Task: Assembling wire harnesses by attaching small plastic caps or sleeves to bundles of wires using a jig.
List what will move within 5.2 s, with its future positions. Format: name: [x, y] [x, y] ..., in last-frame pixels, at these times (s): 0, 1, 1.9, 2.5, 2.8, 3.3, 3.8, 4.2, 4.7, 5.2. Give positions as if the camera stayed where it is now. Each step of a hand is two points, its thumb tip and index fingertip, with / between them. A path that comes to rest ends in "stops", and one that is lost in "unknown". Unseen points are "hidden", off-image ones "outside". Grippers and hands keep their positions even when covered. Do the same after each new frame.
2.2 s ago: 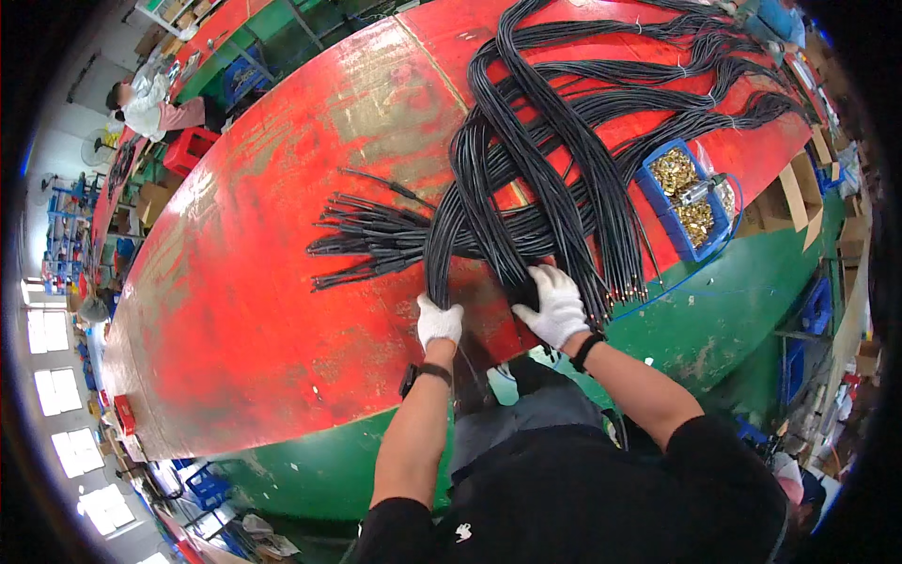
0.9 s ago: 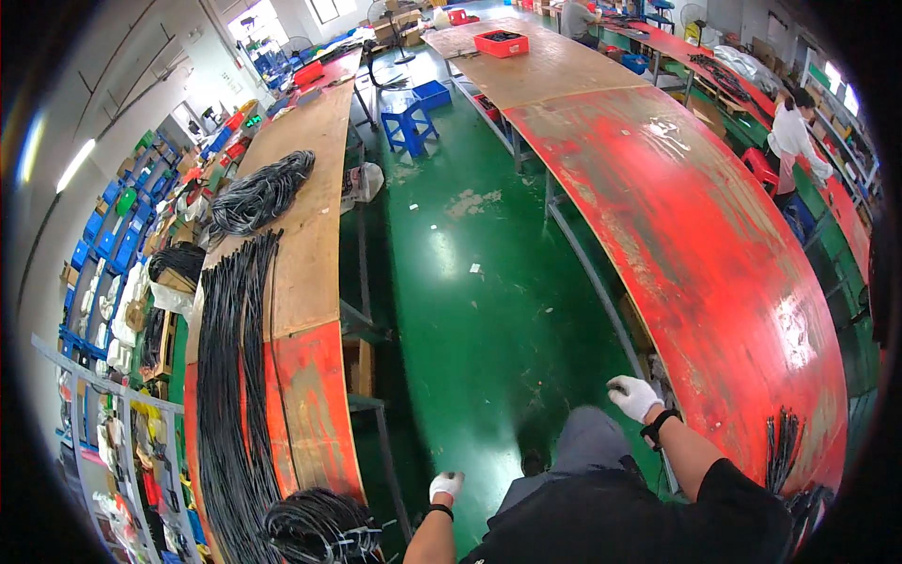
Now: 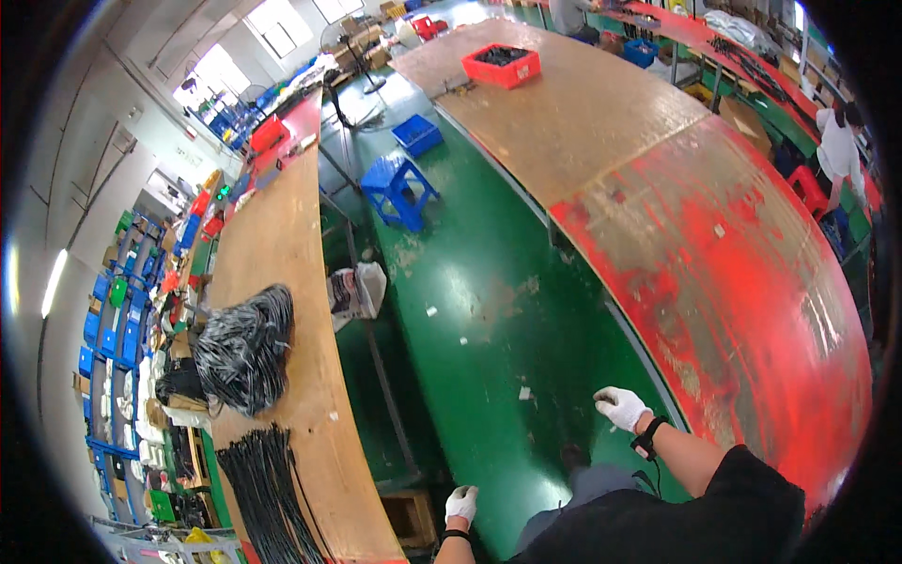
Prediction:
metal jig plate: [454, 87] [454, 87] [451, 90] [447, 78] [429, 79] [421, 115] [445, 194] [442, 276] [541, 484] outside
left hand: [474, 487]/[471, 488] [412, 204]/[411, 209] [431, 98]/[431, 102] [442, 83]/[442, 92] [421, 90]/[421, 101] [416, 119]/[414, 131] [444, 192]/[445, 199] [523, 318]/[514, 330] [603, 469]/[576, 469] outside
right hand: [598, 405]/[597, 399] [478, 153]/[480, 155] [436, 108]/[434, 114] [438, 86]/[439, 92] [419, 89]/[422, 96] [401, 123]/[404, 132] [417, 188]/[420, 196] [396, 261]/[401, 279] [502, 537]/[508, 526] outside

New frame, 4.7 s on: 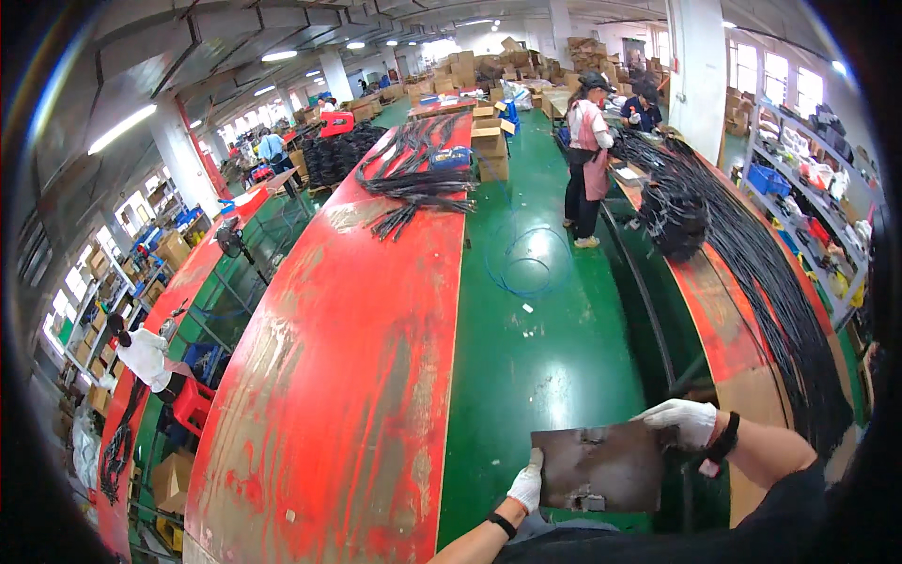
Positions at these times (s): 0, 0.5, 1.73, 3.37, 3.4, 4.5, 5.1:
metal jig plate: [598, 468] [525, 238] [471, 127] [449, 120] [449, 122] [449, 140] [447, 149]
left hand: [536, 450]/[555, 458] [501, 304]/[512, 320] [482, 176]/[481, 178] [474, 156]/[471, 159] [474, 158]/[471, 162] [479, 175]/[479, 179] [481, 188]/[477, 186]
right hand: [645, 430]/[635, 436] [575, 272]/[576, 280] [488, 149]/[492, 156] [458, 164]/[455, 165] [458, 164]/[455, 165] [468, 159]/[463, 158] [468, 165]/[466, 169]

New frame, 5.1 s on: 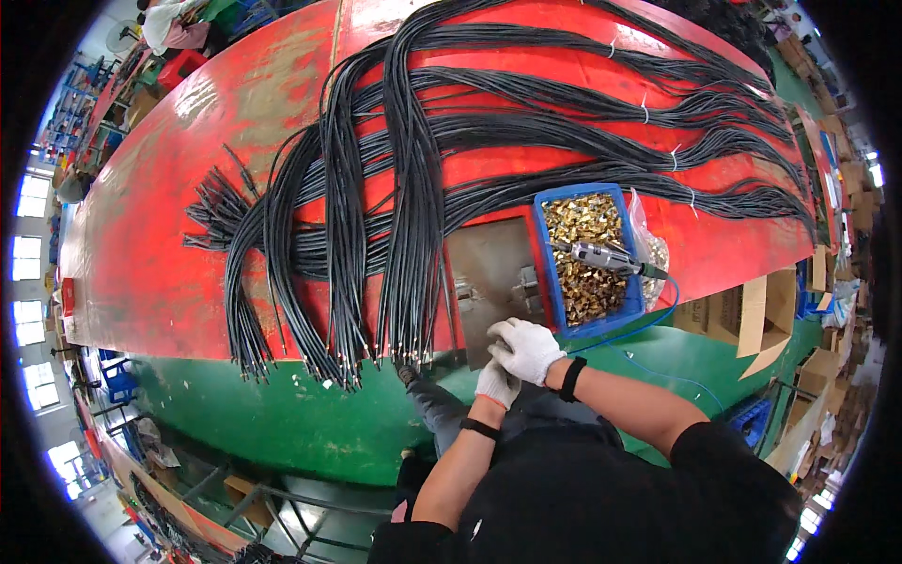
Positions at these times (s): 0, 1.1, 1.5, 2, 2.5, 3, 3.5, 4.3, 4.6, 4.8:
left hand: [500, 346]/[510, 337] [309, 420]/[321, 418] [262, 452]/[275, 452] [226, 446]/[237, 451] [188, 419]/[196, 422] [124, 392]/[130, 394] [121, 391]/[127, 396] [69, 363]/[70, 365] [67, 293]/[70, 293] [66, 284]/[69, 283]
right hand: [495, 346]/[497, 332] [409, 255]/[419, 236] [194, 295]/[194, 293] [134, 322]/[137, 321] [110, 348]/[112, 347] [95, 322]/[96, 321] [78, 319]/[79, 318] [54, 262]/[57, 261] [71, 271]/[75, 267] [68, 273]/[74, 273]

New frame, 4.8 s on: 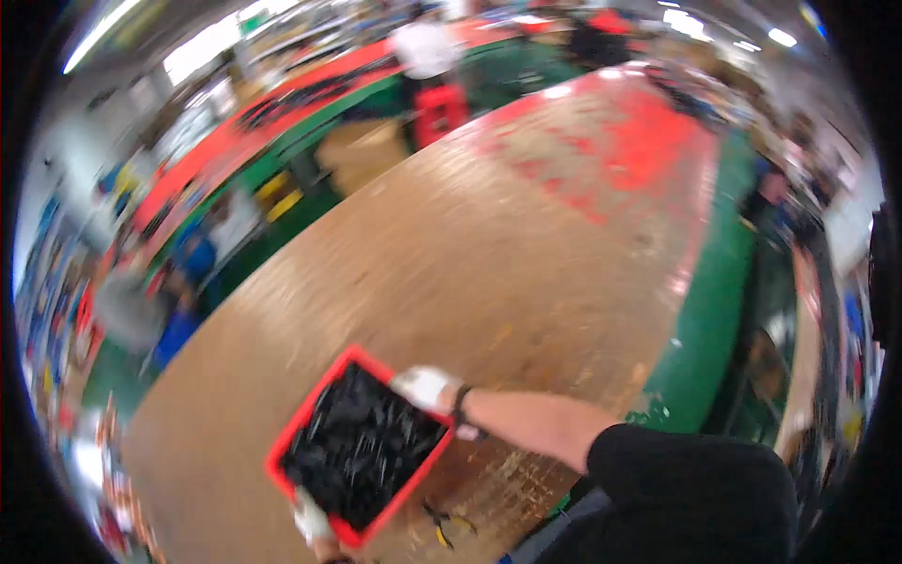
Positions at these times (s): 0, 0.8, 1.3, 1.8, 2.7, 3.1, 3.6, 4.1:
red bin of black sleeves: [361, 446] [574, 407] [723, 383] [760, 301] [750, 194] [741, 164] [724, 148] [713, 121]
left hand: [301, 488]/[309, 484] [467, 410]/[461, 412] [679, 344]/[669, 353] [732, 262]/[723, 270] [730, 176]/[726, 182] [727, 151]/[725, 157] [721, 145]/[717, 149] [713, 119]/[711, 122]
right hand: [393, 383]/[404, 387] [658, 368]/[641, 383] [771, 379]/[755, 395] [794, 310]/[784, 323] [771, 189]/[767, 199] [754, 153]/[756, 165] [728, 129]/[728, 140] [719, 105]/[717, 111]

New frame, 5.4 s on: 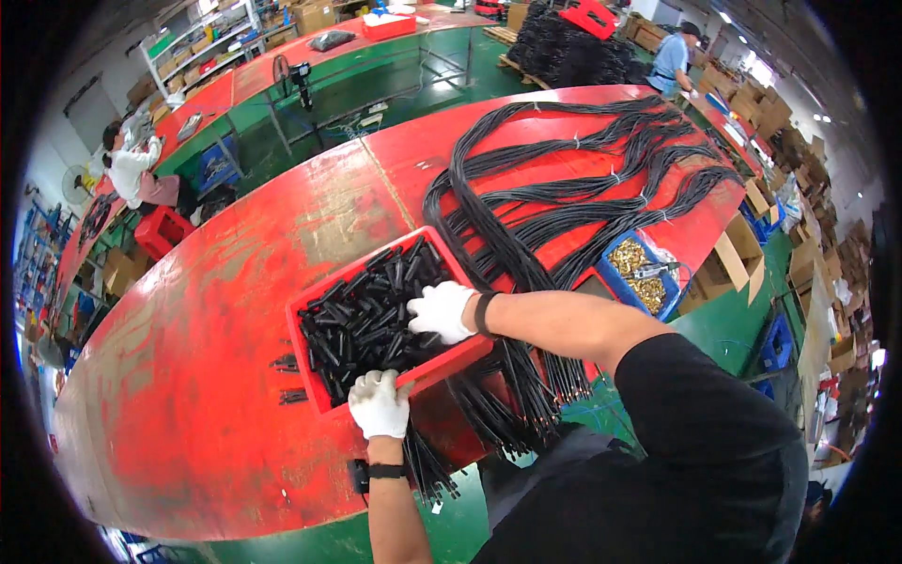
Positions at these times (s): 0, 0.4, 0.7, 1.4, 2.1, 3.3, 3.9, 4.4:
handful of black sleeves: hidden [418, 288] [421, 258] [609, 303] [617, 326] [619, 333] [649, 373] [646, 380]
thick black cable bundle: [524, 271] [524, 271] [524, 271] [524, 271] [524, 271] [554, 305] [560, 309] [561, 311]
left hand: [408, 386]/[394, 379] [448, 404]/[438, 400] [529, 375]/[522, 372] [596, 323]/[587, 315] [605, 341]/[597, 333] [582, 334]/[579, 335] [594, 339]/[591, 339] [594, 339]/[590, 337]
right hand: [444, 336]/[416, 328] [424, 311]/[408, 291] [423, 281]/[412, 269] [611, 290]/[599, 285] [623, 332]/[613, 334] [622, 340]/[615, 336] [651, 386]/[642, 381] [651, 397]/[645, 389]

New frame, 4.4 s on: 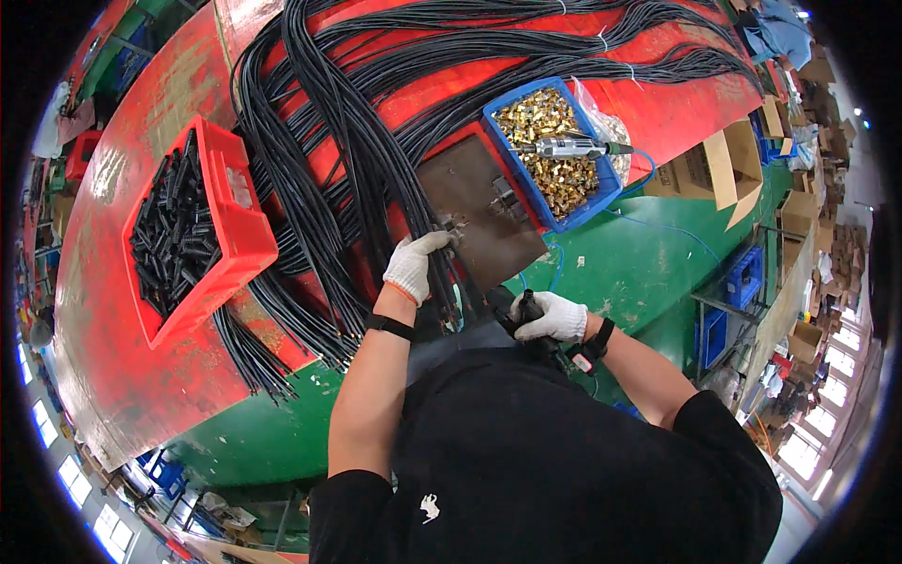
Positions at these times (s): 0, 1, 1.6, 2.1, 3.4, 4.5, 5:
handful of black sleeves: [519, 310] [441, 210] [468, 226] [486, 245] [441, 223] [458, 249] [452, 260]
thick black cable bundle: [397, 190] [376, 190] [382, 189] [386, 191] [375, 193] [388, 195] [387, 196]
left hand: [444, 236]/[442, 229] [415, 243]/[420, 247] [428, 242]/[427, 240] [434, 247]/[434, 239] [414, 256]/[413, 255] [417, 245]/[432, 247] [425, 245]/[437, 245]
right hand: [518, 338]/[516, 321] [422, 201]/[426, 196] [454, 208]/[455, 211] [470, 245]/[468, 244] [424, 221]/[423, 222] [438, 262]/[431, 248] [458, 266]/[440, 249]

